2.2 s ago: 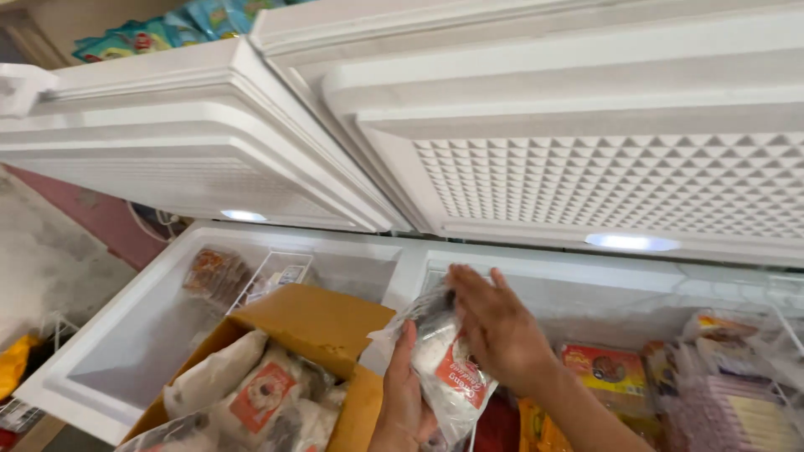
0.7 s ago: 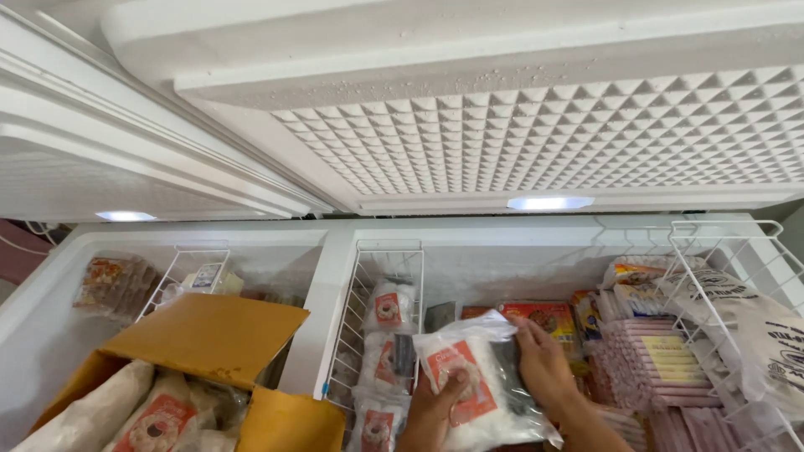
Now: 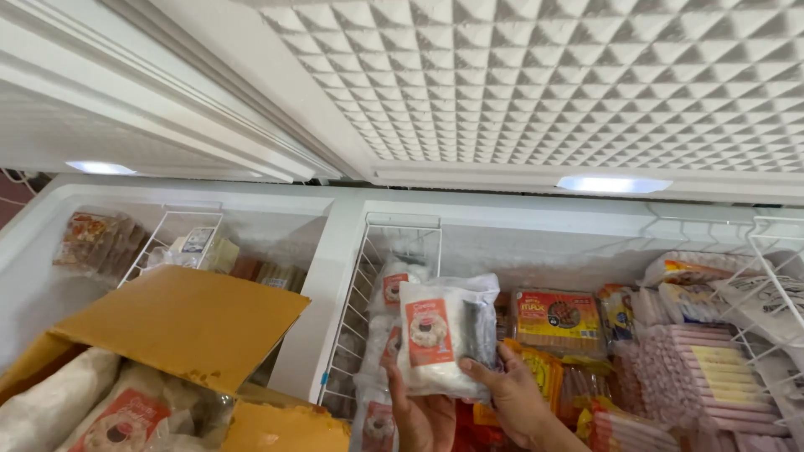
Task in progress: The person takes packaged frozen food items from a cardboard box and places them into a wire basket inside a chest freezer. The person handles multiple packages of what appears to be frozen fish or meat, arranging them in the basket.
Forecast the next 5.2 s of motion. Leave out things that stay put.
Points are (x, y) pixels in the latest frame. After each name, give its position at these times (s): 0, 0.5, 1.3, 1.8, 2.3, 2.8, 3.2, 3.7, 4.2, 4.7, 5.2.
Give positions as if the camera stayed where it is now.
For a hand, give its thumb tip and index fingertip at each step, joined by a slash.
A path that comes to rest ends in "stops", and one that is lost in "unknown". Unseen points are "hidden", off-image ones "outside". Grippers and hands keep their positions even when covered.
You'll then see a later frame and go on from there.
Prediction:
white frozen food bag with red label: (446, 336) (392, 303) (401, 262) (396, 257) stops
white frozen food bag with red label: outside outside outside outside outside outside outside outside (111, 371) (371, 325) (495, 324)
left hand: (415, 355)/(430, 335) (394, 322)/(391, 314) (400, 273)/(396, 275) (399, 325)/(417, 327) (301, 305)/(318, 315) outside outside outside outside/(68, 360) (347, 341)/(361, 289) (473, 289)/(472, 295)
right hand: (468, 359)/(469, 339) (437, 330)/(440, 312) (426, 338)/(413, 312) (420, 327)/(420, 308) (316, 319)/(309, 308) outside outside outside (140, 308)/(165, 283) (424, 245)/(409, 217) (543, 303)/(496, 302)

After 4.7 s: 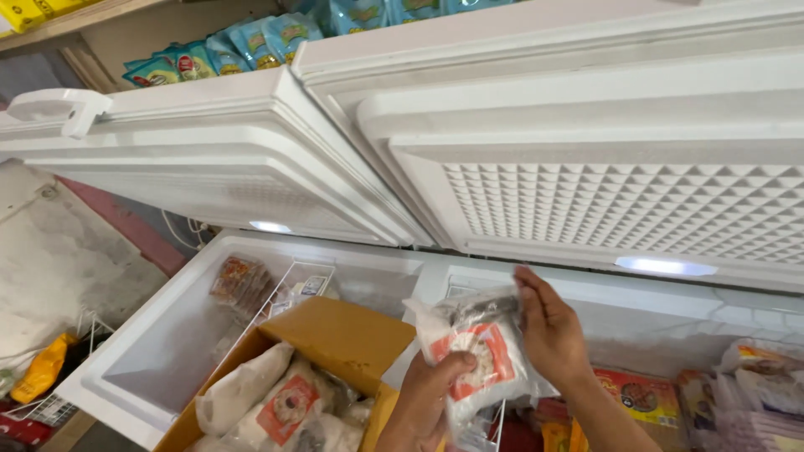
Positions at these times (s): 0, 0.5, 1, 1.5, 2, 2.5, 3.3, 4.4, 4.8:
white frozen food bag with red label: (475, 355) (570, 369) (551, 358) (588, 397) (573, 400) (564, 419) (463, 388) (465, 373) (464, 369)
left hand: (468, 356)/(470, 329) (547, 336)/(545, 345) (521, 331)/(523, 323) (562, 363)/(560, 354) (534, 342)/(540, 357) (534, 415)/(539, 405) (451, 393)/(447, 389) (471, 383)/(440, 394) (479, 392)/(483, 400)
right hand: (513, 303)/(502, 285) (599, 354)/(563, 355) (591, 377)/(579, 371) (614, 349)/(606, 327) (595, 390)/(571, 389) (577, 411)/(580, 433) (497, 422)/(494, 406) (493, 427)/(484, 409) (490, 398)/(484, 388)

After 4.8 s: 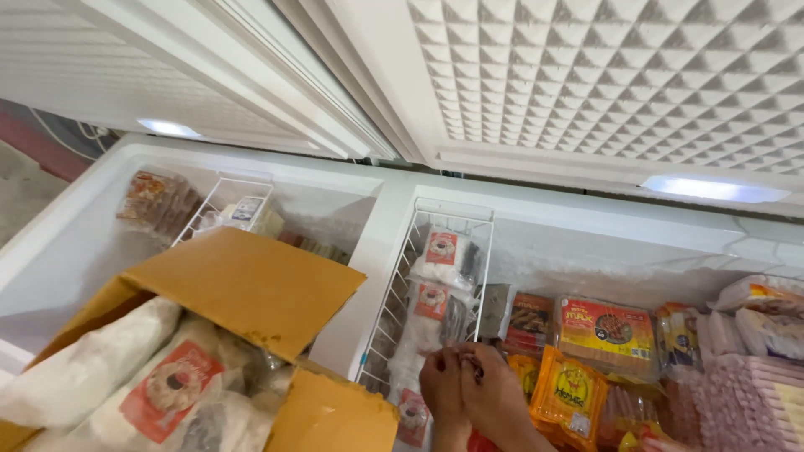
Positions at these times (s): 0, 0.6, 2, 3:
white frozen food bag with red label: (90, 364) (90, 364) (214, 316) (674, 376)
left hand: (449, 345)/(452, 352) (152, 332)/(163, 339) (82, 339)/(160, 298) (704, 396)/(646, 327)
right hand: (464, 362)/(458, 348) (196, 345)/(192, 336) (262, 260)/(251, 269) (767, 331)/(739, 298)

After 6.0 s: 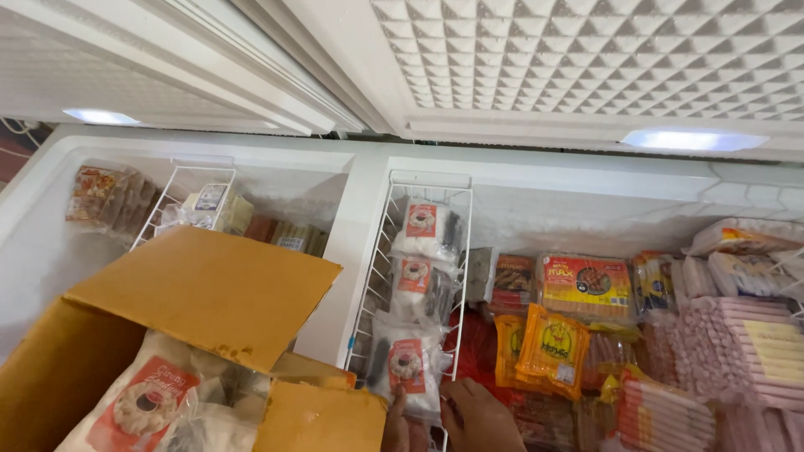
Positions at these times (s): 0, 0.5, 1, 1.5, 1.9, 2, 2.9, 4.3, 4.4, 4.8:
white frozen food bag with red label: hidden hidden hidden outside outside outside (463, 362) (641, 395) (632, 396) (528, 414)
left hand: (405, 421)/(414, 421) (396, 382)/(386, 397) (396, 339)/(426, 353) outside outside outside (487, 409)/(413, 346) unknown
right hand: (443, 407)/(443, 388) (436, 423)/(436, 400) (405, 327)/(408, 304) outside outside outside (522, 334)/(469, 287) (670, 390)/(652, 350) (686, 334)/(673, 306) (652, 340)/(634, 316)

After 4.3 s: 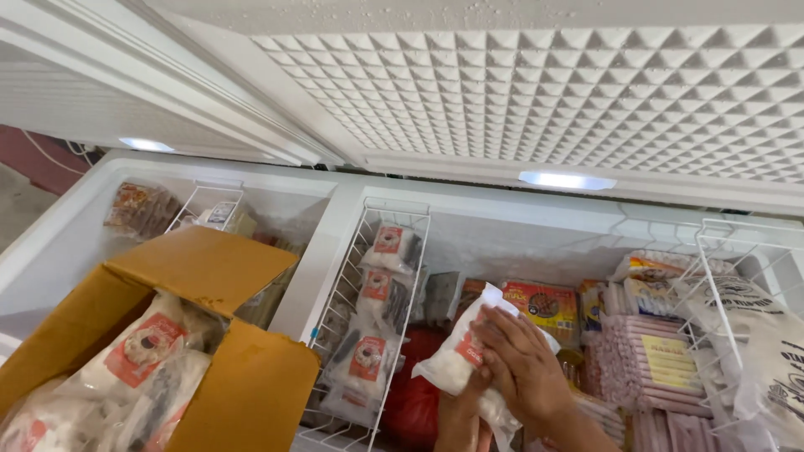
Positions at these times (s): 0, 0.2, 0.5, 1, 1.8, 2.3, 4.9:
white frozen food bag with red label: (477, 358) (490, 368) (424, 387) (347, 409) (341, 424) (353, 450) (351, 424)
right hand: (490, 351)/(482, 324) (521, 319)/(518, 300) (514, 330)/(505, 312) (385, 394)/(380, 383) (343, 424)/(343, 419) (342, 437)/(334, 410) (332, 430)/(339, 396)

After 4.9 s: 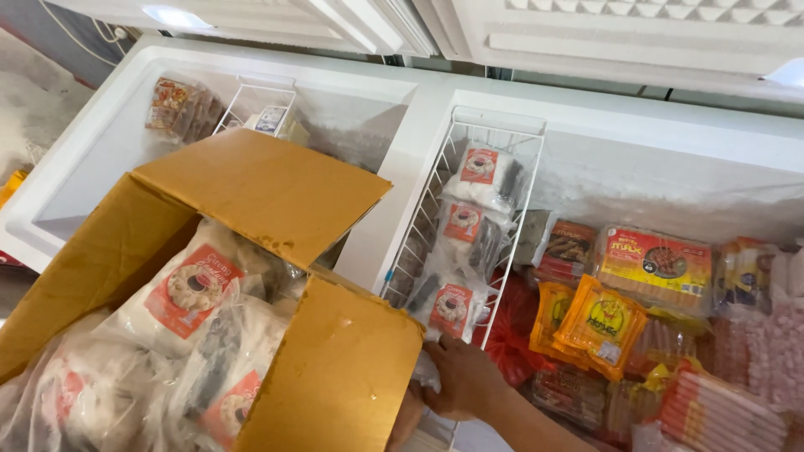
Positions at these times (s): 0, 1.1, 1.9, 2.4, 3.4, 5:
white frozen food bag with red label: (427, 370) hidden hidden hidden hidden (439, 350)
white frozen food bag with red label: (82, 395) (82, 395) (82, 395) (47, 386) (260, 215) (689, 351)
left hand: (423, 450)/(429, 428) (452, 354)/(438, 315) (122, 383)/(97, 358) (71, 415)/(72, 416) (225, 229)/(226, 191) unknown
right hand: (419, 388)/(424, 347) (473, 347)/(458, 319) (118, 392)/(102, 366) (159, 386)/(95, 355) (321, 201)/(394, 250) (694, 275)/(681, 244)

